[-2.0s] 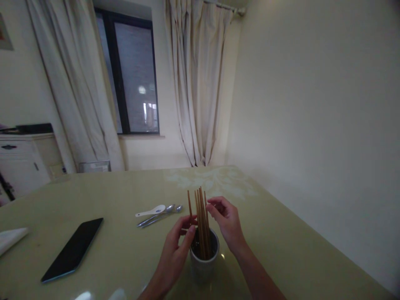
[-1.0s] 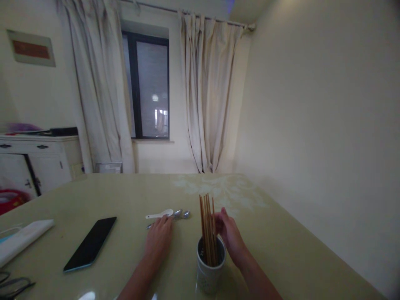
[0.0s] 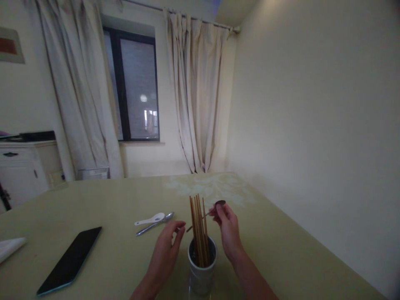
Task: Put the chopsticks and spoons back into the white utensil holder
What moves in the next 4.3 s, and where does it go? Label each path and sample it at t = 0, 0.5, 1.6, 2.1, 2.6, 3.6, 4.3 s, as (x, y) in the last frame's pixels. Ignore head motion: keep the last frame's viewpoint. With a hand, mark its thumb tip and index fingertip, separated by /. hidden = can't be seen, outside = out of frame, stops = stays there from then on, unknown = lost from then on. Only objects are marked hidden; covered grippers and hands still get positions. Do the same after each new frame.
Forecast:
small metal spoon: (207, 215) (224, 215) (208, 232) (206, 230) (206, 230) (206, 230) (202, 229)
large metal spoon: (156, 224) (156, 221) (182, 221) (196, 226) (245, 203) (207, 240) (195, 245)
white ceramic spoon: (151, 220) (151, 220) (151, 220) (151, 220) (151, 220) (161, 205) (176, 200)
left hand: (183, 226)/(185, 226) (146, 229)/(149, 224) (178, 226)/(177, 230) (189, 230)/(193, 233) (141, 218)/(135, 211) (152, 214)/(151, 211) (168, 218)/(165, 213)
right hand: (217, 204)/(214, 208) (235, 199)/(233, 200) (214, 210)/(215, 220) (203, 216)/(202, 219) (252, 196)/(253, 197) (210, 220)/(211, 219) (207, 218)/(205, 217)

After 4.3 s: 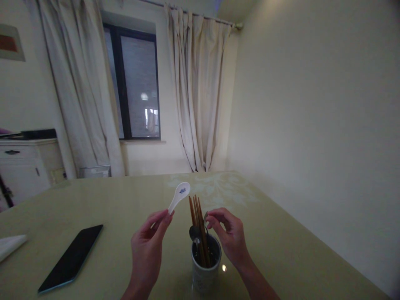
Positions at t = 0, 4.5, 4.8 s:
bunch of wooden chopsticks: (199, 231) (210, 225) (210, 225)
small metal spoon: (206, 228) (220, 233) (223, 234)
large metal spoon: (198, 244) (200, 236) (199, 236)
white ceramic spoon: (177, 198) (207, 255) (207, 255)
black smartphone: (72, 257) hidden (89, 259)
right hand: (209, 217)/(207, 216) (222, 225)/(201, 217) (217, 229)/(199, 217)

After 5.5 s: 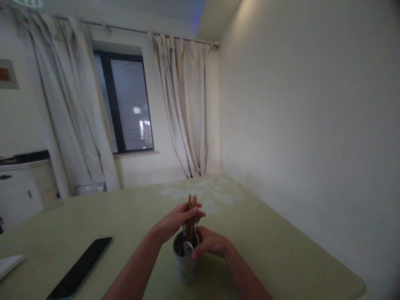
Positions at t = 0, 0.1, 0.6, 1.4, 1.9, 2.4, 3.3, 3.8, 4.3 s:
white utensil holder: (186, 258) (186, 256) (185, 251) (185, 248) (186, 243) (187, 242) (184, 247) (185, 240) (185, 239)
bunch of wooden chopsticks: (191, 223) (190, 221) (170, 194) (159, 216) (158, 240) (157, 237) (163, 217) (174, 218) (177, 216)
large metal spoon: (184, 236) (184, 234) (182, 231) (187, 227) (189, 225) (190, 224) (185, 225) (188, 222) (188, 221)
white ceramic spoon: (188, 249) (188, 247) (193, 242) (194, 238) (196, 235) (196, 234) (190, 237) (191, 232) (190, 231)
left hand: (199, 206)/(201, 206) (198, 205)/(200, 208) (165, 170)/(168, 177) (166, 215)/(164, 227) (168, 233)/(167, 232) (167, 228)/(165, 233) (171, 202)/(172, 218) (179, 219)/(182, 215) (182, 223)/(186, 216)
right hand: (190, 262)/(182, 245) (189, 261)/(182, 245) (189, 260)/(181, 240) (186, 253)/(180, 231) (187, 250)/(184, 221) (187, 249)/(185, 222) (179, 254)/(179, 224) (179, 242)/(181, 217) (177, 241)/(180, 219)

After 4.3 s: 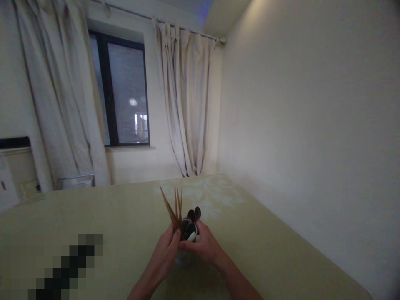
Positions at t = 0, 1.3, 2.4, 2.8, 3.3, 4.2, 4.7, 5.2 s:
white utensil holder: (187, 246) (236, 212) (219, 212) (180, 239) (170, 251) stops
bunch of wooden chopsticks: (176, 218) (234, 193) (215, 194) (166, 217) (146, 226) (143, 220) (146, 242) (148, 239)
small metal spoon: (196, 223) (246, 206) (229, 202) (187, 218) (181, 226) stops
large metal spoon: (189, 224) (244, 205) (225, 202) (182, 219) (166, 229) (179, 230) stops
white ceramic spoon: (192, 237) (236, 208) (222, 208) (185, 233) (175, 246) stops
left hand: (182, 226)/(186, 219) (179, 235)/(179, 230) (178, 231)/(178, 227) (168, 216)/(170, 212) (154, 209)/(162, 214) (153, 216)/(154, 222) (153, 237)/(156, 234) (156, 240)/(160, 223)
right hand: (178, 248)/(180, 222) (224, 201)/(245, 201) (209, 211)/(220, 202) (170, 251)/(181, 221) (162, 270)/(172, 232) stops

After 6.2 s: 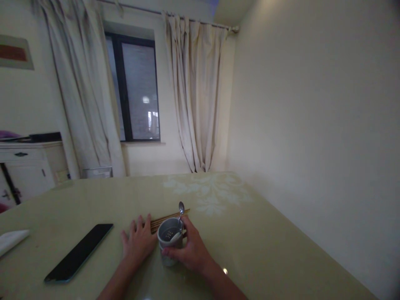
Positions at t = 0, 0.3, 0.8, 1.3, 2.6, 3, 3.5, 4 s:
white utensil holder: (171, 242) (171, 242) (173, 245) (189, 263) (188, 266) stops
small metal spoon: (181, 219) (182, 220) (179, 218) (179, 233) (181, 226) (172, 207) (166, 211) (169, 223)
large metal spoon: (179, 222) (181, 222) (185, 230) (184, 244) (179, 267) (179, 267) (179, 270) (205, 210)
white ceramic spoon: (176, 238) (177, 238) (182, 238) (196, 263) stops
left hand: (156, 229)/(147, 216) (159, 224)/(155, 211) (171, 224)/(178, 217) (189, 246)/(196, 241) (172, 227)/(178, 226) (164, 215)/(169, 214) (158, 213)/(162, 214) (164, 225)/(169, 224)
right hand: (163, 257)/(173, 225) (164, 258)/(174, 224) (176, 248)/(179, 215) (182, 232)/(181, 220) (189, 219)/(195, 221) (192, 210)/(197, 214) (156, 299)/(168, 264) (217, 199)/(215, 204)

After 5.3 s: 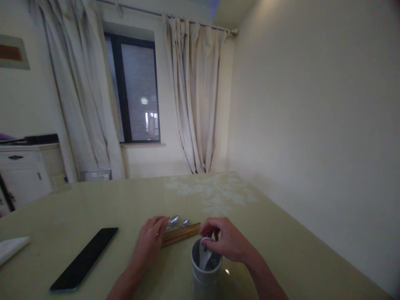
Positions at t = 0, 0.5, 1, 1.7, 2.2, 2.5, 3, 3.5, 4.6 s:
white ceramic spoon: (204, 253) (211, 213) (186, 226) (151, 222) stops
single wooden chopstick: hidden hidden hidden hidden hidden (180, 241) (192, 224) (229, 210) (204, 235)
left hand: (167, 224)/(171, 222) (184, 231)/(198, 234) (173, 233)/(183, 226) (143, 224)/(152, 217) (172, 241)/(174, 245) (173, 243)/(175, 247) (184, 230)/(184, 231) (174, 228)/(176, 227) (174, 241)/(175, 245)
right hand: (205, 242)/(199, 237) (219, 202)/(217, 206) (199, 217)/(197, 220) (203, 217)/(203, 223) (208, 216)/(206, 223) (206, 218)/(204, 225) (200, 225)/(195, 225) (241, 198)/(234, 196) (208, 217)/(200, 226)

